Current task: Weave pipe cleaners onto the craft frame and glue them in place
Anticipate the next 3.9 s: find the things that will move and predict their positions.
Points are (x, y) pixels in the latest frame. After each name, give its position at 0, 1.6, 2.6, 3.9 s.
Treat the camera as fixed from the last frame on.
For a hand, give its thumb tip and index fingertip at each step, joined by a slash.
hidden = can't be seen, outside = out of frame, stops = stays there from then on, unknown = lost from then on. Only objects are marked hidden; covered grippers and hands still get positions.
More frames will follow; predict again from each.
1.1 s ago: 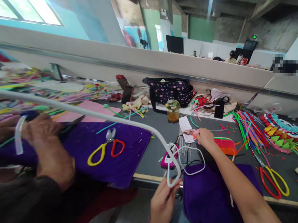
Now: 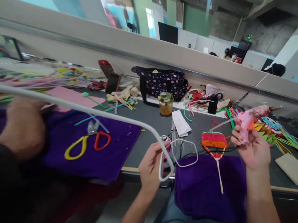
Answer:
pink hot glue gun: (248, 120) (224, 142) (218, 142) (222, 140)
fan-shaped frame woven with pipe cleaners: (214, 142) (212, 140) (212, 140) (213, 135)
left hand: (165, 151)/(170, 146) (201, 143)/(203, 144) (200, 141)/(200, 141) (206, 131)/(204, 134)
right hand: (249, 129)/(242, 124) (221, 146)/(221, 143) (215, 146)/(216, 145) (219, 146)/(219, 143)

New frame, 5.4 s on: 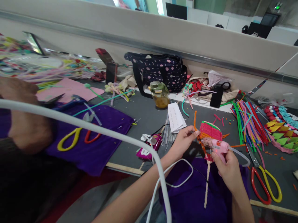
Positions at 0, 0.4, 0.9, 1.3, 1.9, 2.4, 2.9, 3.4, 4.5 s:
pink hot glue gun: (219, 146) (219, 145) (220, 142) (221, 142) (221, 141) (225, 140) (230, 145) (227, 146) (215, 146)
fan-shaped frame woven with pipe cleaners: (210, 136) (209, 136) (208, 136) (208, 136) (209, 136) (208, 135) (206, 139) stops
left hand: (201, 132)/(199, 135) (202, 131)/(199, 136) (201, 131)/(197, 136) (199, 130)/(197, 135) (198, 130)/(198, 134) (198, 129)/(197, 133) (199, 133)/(198, 135) (195, 133)/(195, 135) (189, 145)/(194, 143)
right hand: (213, 153)/(215, 147) (216, 151)/(216, 152) (218, 146)/(217, 147) (219, 146)/(218, 145) (220, 146)/(220, 146) (224, 145)/(220, 150) (227, 150)/(224, 148) (222, 151)/(222, 148) (210, 151)/(212, 149)

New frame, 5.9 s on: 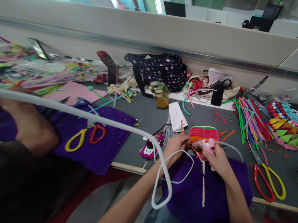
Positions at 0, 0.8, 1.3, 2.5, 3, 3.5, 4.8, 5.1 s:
pink hot glue gun: (207, 145) (207, 144) (208, 144) (221, 144) (227, 143) (227, 131) (183, 111) (183, 111)
left hand: (186, 142)/(190, 145) (188, 142)/(190, 145) (188, 141)/(191, 145) (192, 140)/(195, 142) (194, 137)/(196, 139) (172, 164)/(180, 168) (129, 177)/(140, 189) (168, 176)/(174, 188)
right hand: (204, 151)/(205, 149) (204, 150)/(205, 148) (205, 150)/(205, 147) (217, 150)/(218, 148) (223, 147)/(222, 144) (227, 132)/(221, 129) (189, 111)/(190, 109) (206, 165)/(209, 156)

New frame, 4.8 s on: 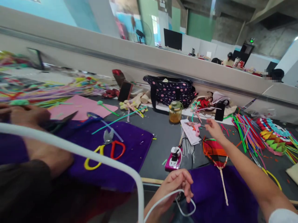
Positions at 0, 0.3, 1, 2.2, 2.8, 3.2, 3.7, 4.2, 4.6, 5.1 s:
fan-shaped frame woven with pipe cleaners: (215, 150) (216, 148) (238, 135) (218, 122) (220, 124) (214, 122) (217, 126) (219, 127) stops
left hand: (185, 174)/(191, 185) (208, 174)/(211, 184) (205, 154)/(206, 156) (226, 133)/(224, 132) (227, 135)/(225, 135) (222, 132)/(220, 132) (227, 135)/(225, 135) (228, 137)/(226, 137) stops
right hand: (206, 125)/(206, 124) (222, 170)/(223, 163) (243, 152)/(242, 148) (238, 131)/(236, 128) (242, 130)/(240, 131) (246, 132)/(243, 131) (241, 132)/(240, 131) stops

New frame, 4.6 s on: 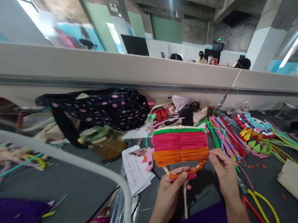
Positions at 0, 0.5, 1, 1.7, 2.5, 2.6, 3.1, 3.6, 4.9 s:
fan-shaped frame woven with pipe cleaners: (180, 151) (181, 151) (182, 150) (184, 152) (181, 149) (181, 149) (175, 147) stops
left hand: (189, 172)/(189, 169) (190, 174)/(191, 171) (189, 172)/(190, 169) (191, 174)/(192, 170) (188, 172)/(189, 168) (188, 171)/(188, 168) (185, 168)/(184, 163) (188, 170)/(187, 166) (185, 167)/(184, 163)
right hand: (210, 156)/(206, 155) (209, 157)/(207, 155) (206, 158)/(205, 154) (204, 160)/(208, 151) (207, 155)/(205, 152) (207, 155)/(205, 151) (206, 156)/(203, 155) (205, 155)/(203, 155) (213, 150)/(210, 152)

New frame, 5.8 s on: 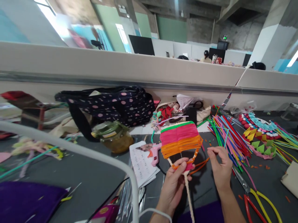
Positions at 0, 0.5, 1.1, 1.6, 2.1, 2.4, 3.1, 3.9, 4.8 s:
fan-shaped frame woven with pipe cleaners: (180, 142) (180, 143) (184, 140) (183, 141) (180, 144) (181, 143) (189, 137) (192, 136) (176, 137)
left hand: (188, 163)/(187, 160) (188, 163)/(189, 160) (185, 163)/(187, 156) (167, 160)/(169, 157) (164, 161)/(165, 166) (166, 161)/(167, 163) (155, 161)/(158, 165) (172, 150)/(173, 145) (169, 152)/(169, 148)
right hand: (210, 151)/(208, 152) (199, 156)/(197, 160) (187, 166)/(186, 165) (187, 166)/(186, 166) (184, 169)/(183, 167) (185, 168)/(184, 166) (193, 162)/(194, 164) (202, 160)/(198, 156) (196, 161)/(194, 159)

